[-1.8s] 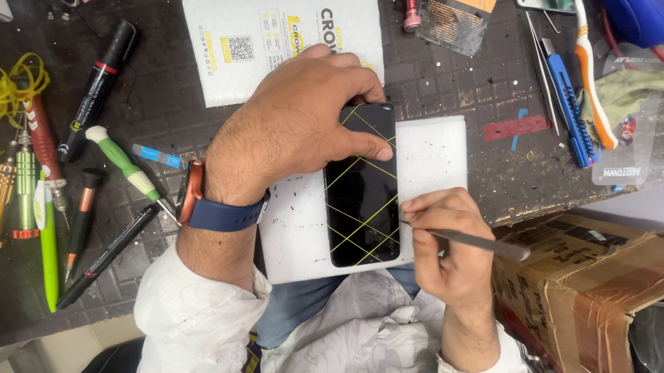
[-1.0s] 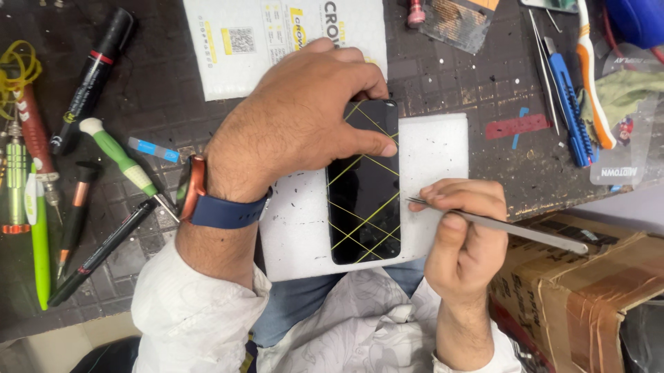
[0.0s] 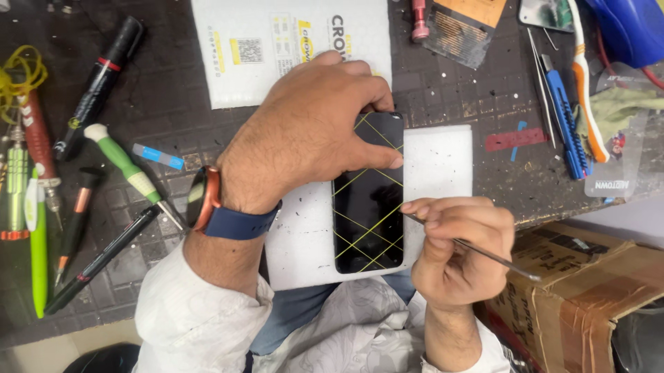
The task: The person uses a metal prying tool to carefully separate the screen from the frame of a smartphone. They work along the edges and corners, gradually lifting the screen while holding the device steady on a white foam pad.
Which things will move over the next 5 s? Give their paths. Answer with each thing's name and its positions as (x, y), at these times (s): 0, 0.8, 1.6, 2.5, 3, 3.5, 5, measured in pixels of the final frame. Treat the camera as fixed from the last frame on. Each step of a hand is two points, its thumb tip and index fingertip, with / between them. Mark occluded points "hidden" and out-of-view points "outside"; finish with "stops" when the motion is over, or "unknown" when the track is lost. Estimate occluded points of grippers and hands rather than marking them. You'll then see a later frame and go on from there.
metal tweezers: (469, 246) (489, 248) (459, 223) (406, 225) (406, 204) (414, 196) (468, 227)
left hand: (393, 166)/(375, 114) (394, 166)/(378, 112) (396, 166)/(380, 113) (394, 135)/(375, 116) (387, 104)/(372, 119) (373, 105)/(383, 79) (390, 107)/(367, 122)
right hand: (437, 222)/(439, 217) (452, 228)/(455, 214) (433, 216)/(463, 207) (394, 214)/(406, 228) (391, 196)/(404, 195) (401, 188)/(416, 179) (492, 220)/(498, 218)

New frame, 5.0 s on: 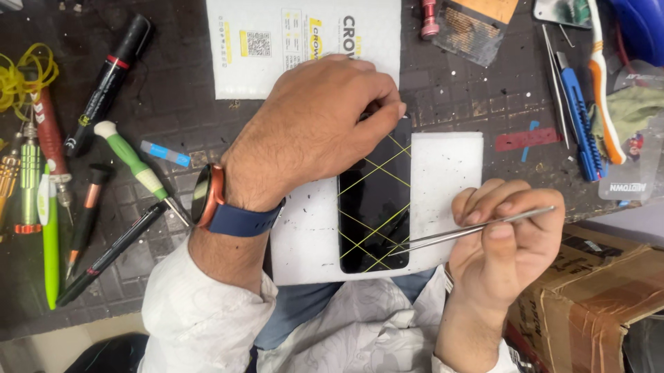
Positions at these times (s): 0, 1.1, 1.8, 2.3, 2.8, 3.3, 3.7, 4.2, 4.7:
black smartphone wrapped in yellow rubber bands: (375, 193) (356, 185) stops
metal tweezers: (473, 229) (545, 185) (451, 277) (454, 281) (477, 297) (475, 291) (478, 286) (493, 282) (486, 270)
white foam pad: (376, 207) (352, 196) (361, 194) stops
left hand: (394, 108)/(372, 124) (407, 121)/(356, 105) (407, 120)/(363, 102) (409, 121)/(364, 101) stops
right hand: (497, 223)/(503, 221) (583, 199)/(575, 194) (481, 282)/(483, 276) (422, 274)/(436, 265) (437, 276)/(459, 270) (431, 274)/(455, 268) (439, 271)/(456, 264) (453, 266)/(470, 261) (452, 260)/(463, 254)

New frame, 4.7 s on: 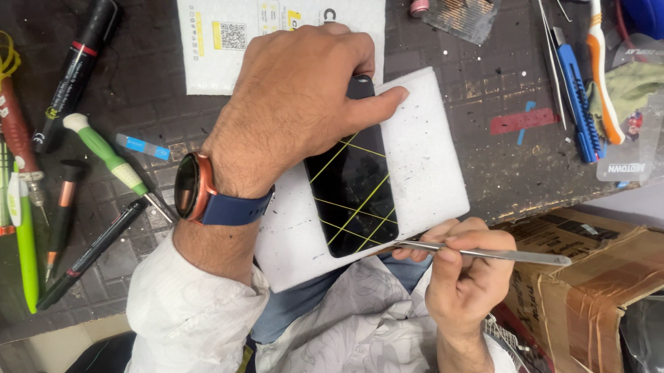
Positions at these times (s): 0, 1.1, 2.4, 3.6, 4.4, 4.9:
metal tweezers: (481, 252) (470, 247) (471, 246) (474, 243) (435, 260) (455, 256)
white foam pad: (353, 177) (353, 177) (353, 177) (353, 177) (339, 181) (348, 186)
left hand: (399, 101)/(354, 77) (391, 88)/(357, 70) (384, 86)/(354, 71) (388, 87)/(356, 70) (394, 92)/(351, 81) (398, 91)/(356, 80)
right hand: (447, 243)/(457, 237) (438, 244)/(446, 234) (443, 244)/(447, 235) (444, 240)/(450, 231) (398, 229)/(428, 243) (399, 248)/(445, 266)

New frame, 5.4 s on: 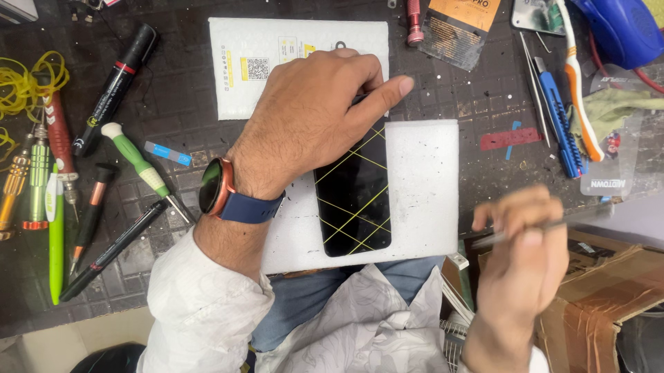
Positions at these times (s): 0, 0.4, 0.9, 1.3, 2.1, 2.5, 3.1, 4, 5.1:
metal tweezers: (539, 225) (489, 121) (459, 132) (492, 153) (473, 137) (474, 137) (469, 138) (467, 142) (471, 143)
right hand: (533, 225)/(506, 236) (457, 136)/(440, 117) (429, 127)/(438, 105) (457, 135)/(449, 119) (432, 143)/(440, 132) (432, 142)/(438, 131) (429, 144)/(432, 135) (427, 149)/(430, 140) (428, 149)/(430, 142)

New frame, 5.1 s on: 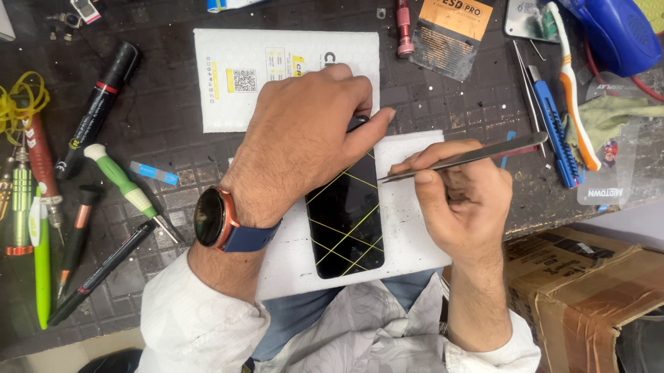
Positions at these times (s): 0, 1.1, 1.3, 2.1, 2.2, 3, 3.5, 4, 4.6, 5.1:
black smartphone wrapped in yellow rubber bands: (343, 200) (343, 199) (343, 199) (342, 200) (343, 200) (348, 202) (346, 203) (346, 203) (393, 148) (431, 178)
metal tweezers: (464, 159) (464, 155) (463, 158) (462, 158) (466, 154) (432, 160) (413, 169) (433, 156) (585, 224) (585, 216)
left hand: (388, 116)/(353, 117) (387, 114)/(353, 115) (389, 115)/(354, 113) (389, 116)/(352, 115) (388, 116)/(352, 115) (407, 119)/(365, 125) (410, 117)/(369, 124) (408, 114)/(367, 126) outside/(334, 50) outside/(342, 79)
right hand: (420, 165)/(422, 158) (422, 163)/(425, 154) (421, 164)/(423, 155) (421, 163)/(424, 157) (423, 161)/(425, 154) (412, 175)/(412, 169) (396, 180)/(399, 178) (417, 165)/(412, 171) (535, 238)/(530, 207) (438, 281)/(460, 224)

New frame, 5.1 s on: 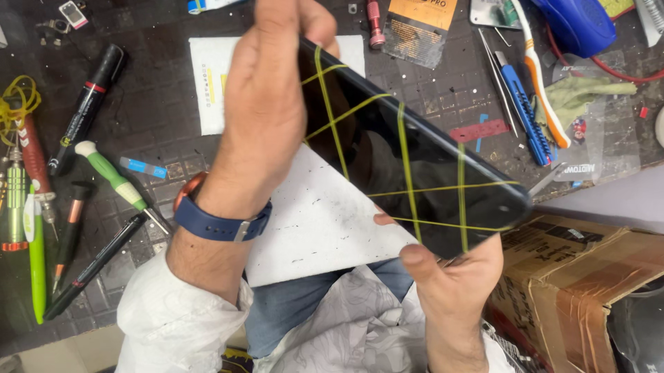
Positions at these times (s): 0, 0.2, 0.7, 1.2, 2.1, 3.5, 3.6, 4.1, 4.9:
black smartphone wrapped in yellow rubber bands: (399, 155) (425, 170) (380, 268) (337, 206) (336, 207) (329, 215) stops
metal tweezers: (544, 182) (561, 208) (491, 195) (441, 174) (503, 182) (463, 177) (466, 177) (459, 184) (462, 189)
left hand: outside/(311, 68) (328, 14)/(356, 88) (421, 220)/(415, 198) (396, 155)/(377, 152) (401, 153)/(369, 146) (400, 159)/(368, 155) (400, 158)/(368, 156) stops
right hand: (414, 254)/(436, 203) (441, 266)/(430, 200) (436, 216)/(453, 225) (450, 196)/(414, 200) (479, 198)/(467, 177) (435, 179)/(439, 170) (438, 181)/(443, 172) (431, 183)/(436, 176) (435, 185)/(438, 177)

